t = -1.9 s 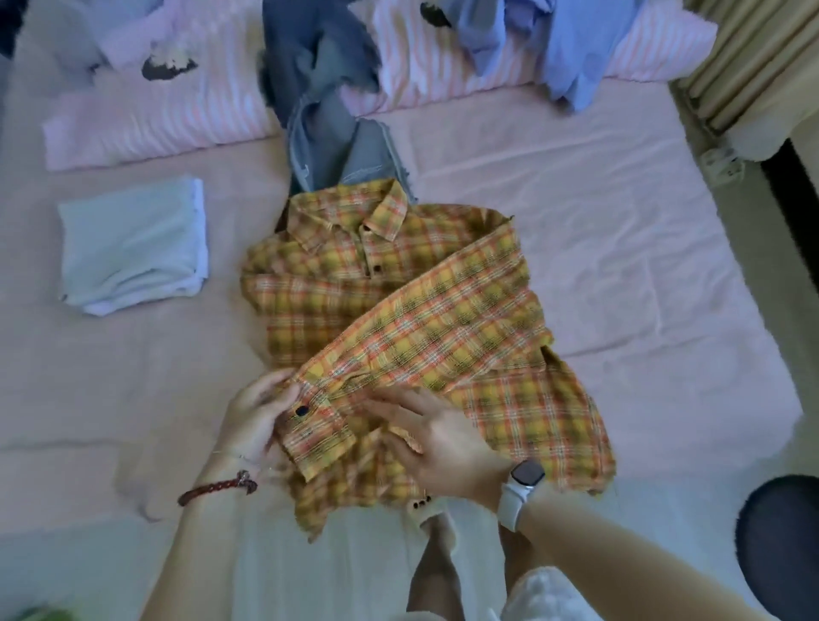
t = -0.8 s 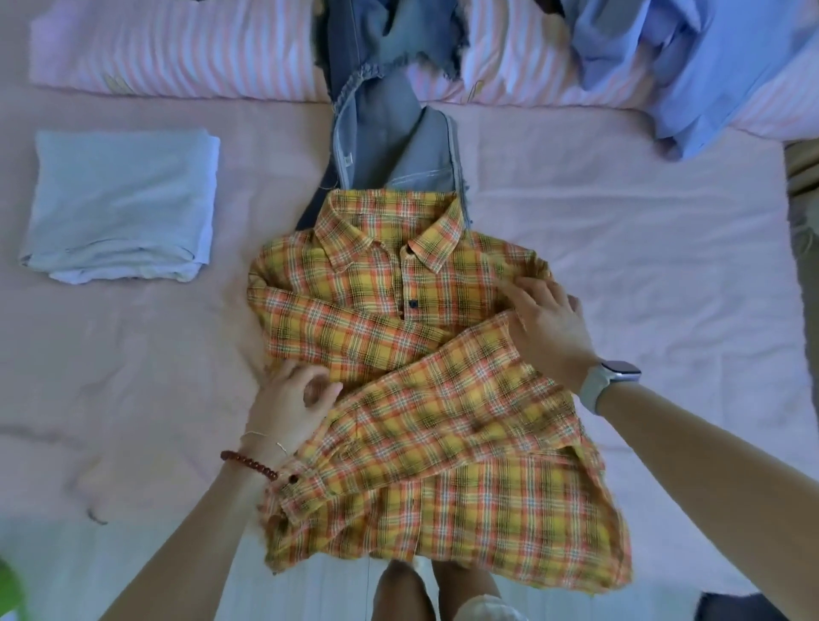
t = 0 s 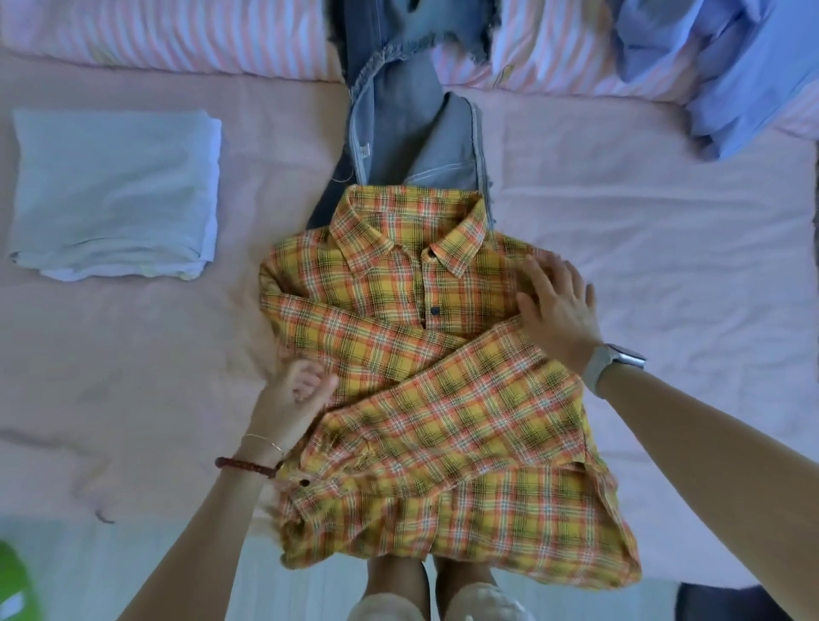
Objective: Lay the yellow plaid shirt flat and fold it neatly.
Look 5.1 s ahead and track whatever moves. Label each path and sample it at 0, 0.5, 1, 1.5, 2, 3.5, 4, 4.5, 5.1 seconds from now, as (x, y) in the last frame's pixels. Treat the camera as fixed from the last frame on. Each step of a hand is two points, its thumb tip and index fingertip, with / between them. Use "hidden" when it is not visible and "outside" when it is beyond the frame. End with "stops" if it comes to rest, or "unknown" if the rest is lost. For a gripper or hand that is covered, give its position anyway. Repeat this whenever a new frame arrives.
yellow plaid shirt: (438, 387) (430, 381) (432, 377) (436, 402) (441, 484) (452, 462) (460, 377) (451, 424) (455, 428)
left hand: (340, 374)/(324, 370) (303, 410)/(282, 401) (328, 240)/(298, 226) (273, 246)/(275, 243) (306, 540)/(317, 520) (249, 284)/(248, 285) (252, 231)/(253, 216) (262, 525)/(291, 492) (306, 374)/(288, 365)
right hand: (519, 292)/(527, 255) (515, 313)/(522, 277) (514, 241)/(521, 223) (565, 246)/(557, 237) (600, 535)/(568, 499) (661, 290)/(662, 274) (687, 266)/(686, 257) (631, 525)/(607, 495) (468, 419)/(475, 373)

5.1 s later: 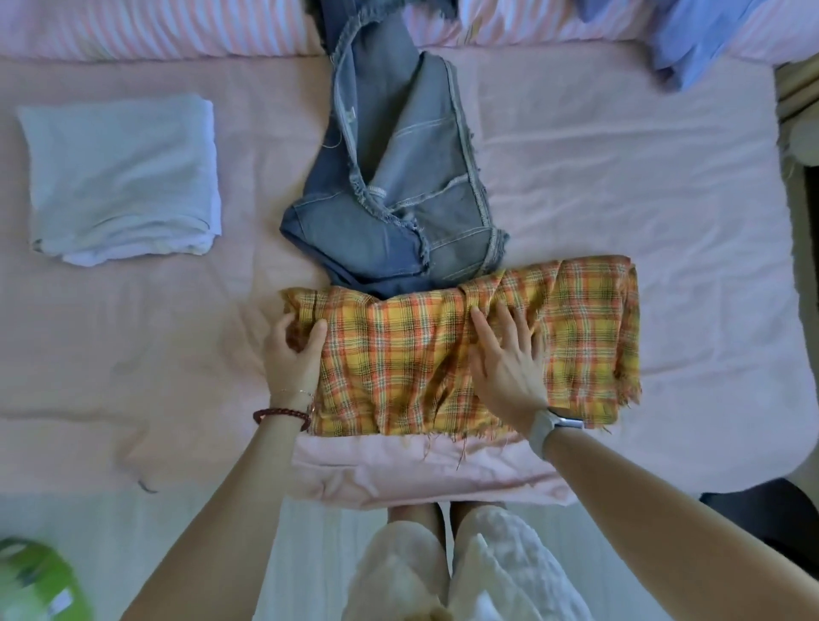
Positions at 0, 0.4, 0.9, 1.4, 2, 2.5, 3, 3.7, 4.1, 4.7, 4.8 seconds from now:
yellow plaid shirt: (463, 355) (457, 348) (453, 350) (453, 353) (451, 355) (458, 354) (463, 354) (478, 346) (485, 342) (511, 341) (501, 343)
left hand: (322, 320)/(304, 317) (261, 288)/(271, 297) (311, 398)/(312, 402) (269, 414)/(272, 411) (429, 408)/(416, 366) (436, 402)/(406, 355) (478, 304)/(463, 280) (492, 288)/(479, 267) (544, 263)/(527, 271) (511, 330)/(487, 299) (483, 324)/(457, 297)
right hand: (474, 344)/(476, 305) (475, 323)/(478, 291) (470, 359)/(486, 324) (473, 358)/(472, 326) (596, 405)/(590, 411) (646, 414)/(627, 401) (613, 265)/(616, 258) (651, 279)/(652, 285) (656, 353)/(640, 355) (613, 322)/(601, 294) (587, 302)/(577, 273)

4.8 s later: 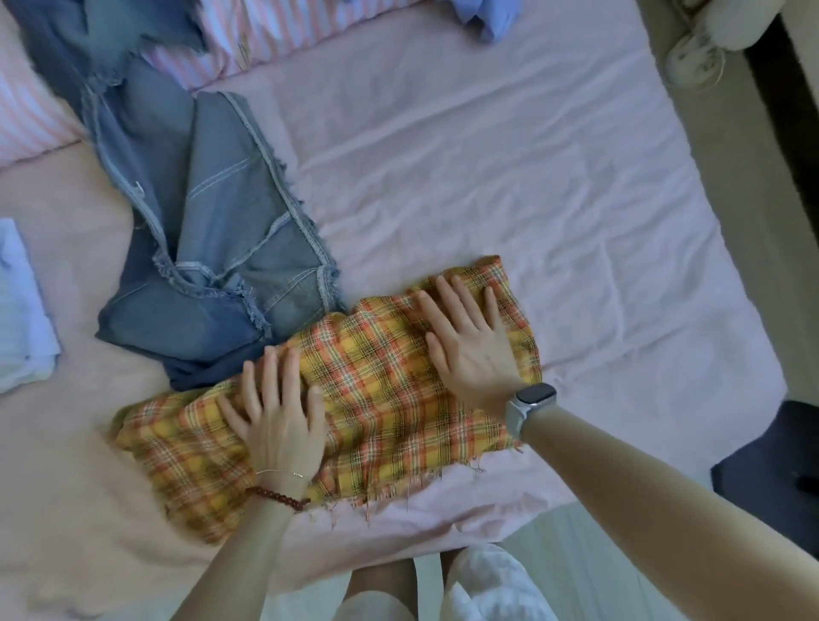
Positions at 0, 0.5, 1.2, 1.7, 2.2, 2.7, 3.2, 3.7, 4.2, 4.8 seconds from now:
yellow plaid shirt: (343, 403) (344, 408) (323, 398) (332, 392) (194, 462) (191, 466) (183, 470) (164, 469) (185, 460) (159, 469)
left hand: (318, 387)/(298, 357) (188, 413)/(184, 412) (249, 400)/(224, 363) (352, 385)/(313, 343) (195, 425)/(228, 409) (145, 455)/(162, 442) (99, 452)/(102, 462) (85, 443)/(98, 447) (155, 477)/(157, 488) (98, 402)/(99, 401)
right hand: (429, 330)/(422, 293) (484, 283)/(484, 267) (509, 285)/(534, 281) (485, 324)/(490, 319) (267, 416)/(267, 379) (243, 507)/(235, 458) (266, 491)/(260, 443) (182, 408)/(176, 363) (125, 392)/(137, 373) (198, 416)/(193, 381)

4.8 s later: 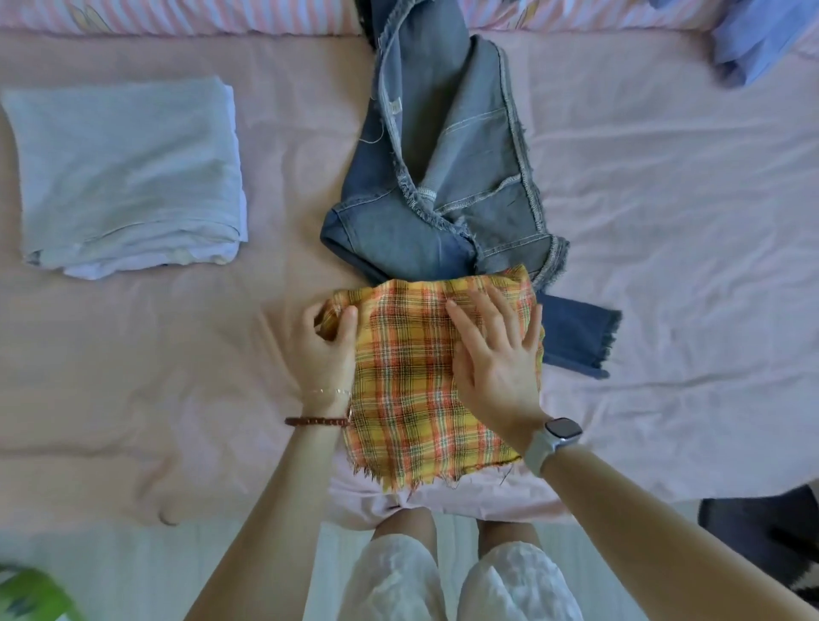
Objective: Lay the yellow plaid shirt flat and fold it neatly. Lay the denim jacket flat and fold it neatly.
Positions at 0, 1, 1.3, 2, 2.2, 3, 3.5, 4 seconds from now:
yellow plaid shirt: (435, 378) (437, 373) (438, 375) (177, 317) (18, 156) (109, 173) (88, 164) (88, 164)
denim jacket: (438, 154) (438, 154) (438, 154) (438, 154) (438, 154) (438, 154) (438, 154) (440, 223)
left hand: (349, 300)/(333, 300) (359, 346)/(321, 329) (372, 353)/(348, 349) (35, 293)/(3, 272) outside (124, 164)/(94, 120) (146, 208)/(125, 168) (361, 299)/(359, 254)
right hand: (463, 338)/(451, 305) (528, 344)/(535, 317) (501, 354)/(511, 340) (301, 269)/(307, 227) (152, 121)/(163, 77) (133, 169)/(131, 116) (301, 209)/(324, 153) (422, 414)/(409, 379)

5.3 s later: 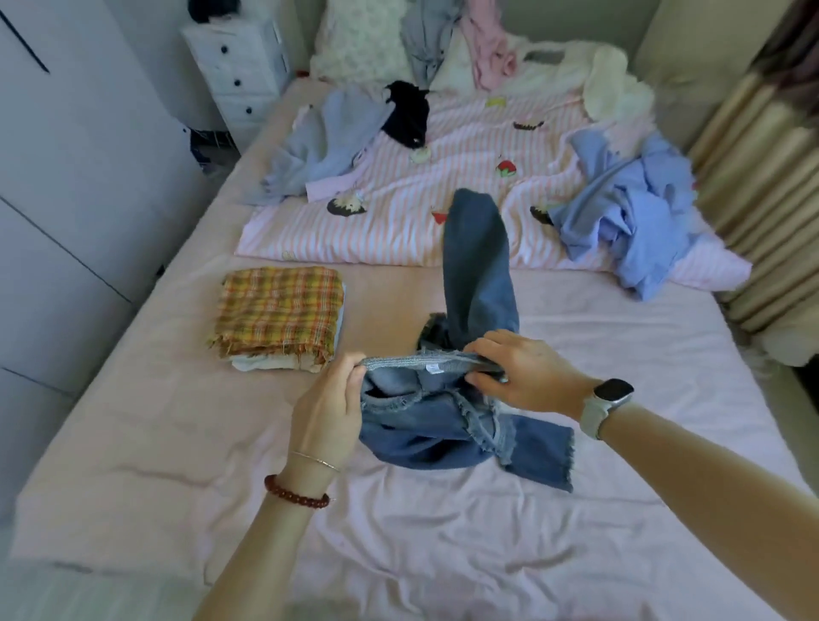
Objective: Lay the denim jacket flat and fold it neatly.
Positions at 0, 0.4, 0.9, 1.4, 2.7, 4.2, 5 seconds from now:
denim jacket: (454, 391) (398, 568) outside (520, 432) (528, 387) (580, 378) (555, 378)
left hand: (355, 364)/(363, 355) (193, 523)/(241, 476) unknown
right hand: (468, 368)/(459, 347) (643, 551)/(621, 554) unknown

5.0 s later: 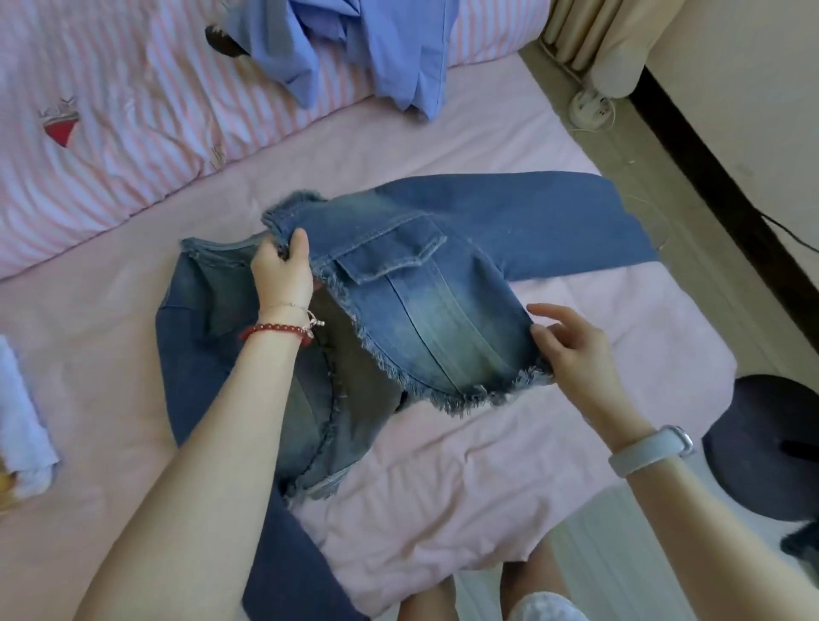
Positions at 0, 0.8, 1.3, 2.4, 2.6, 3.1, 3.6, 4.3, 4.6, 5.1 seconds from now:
denim jacket: (358, 314) (336, 315) (345, 335) (334, 347) (320, 353) (332, 350) (346, 343) (279, 370) (334, 357) (325, 357)
left hand: (295, 229)/(301, 243) (374, 420)/(368, 401) (362, 494)/(360, 465) (257, 506)/(254, 513) (228, 501)/(227, 529) (209, 505)/(185, 501) (130, 565)/(143, 573) (158, 439)/(163, 437) (231, 384)/(218, 350) (196, 337)/(200, 339)
right hand: (536, 323)/(525, 308) (514, 352)/(506, 328) (455, 464)/(436, 424) (344, 504)/(316, 462) (343, 485)/(315, 463) (315, 439)/(307, 404) (245, 480)/(237, 472) (293, 438)/(298, 424) (381, 364)/(399, 313) (448, 320)/(453, 334)

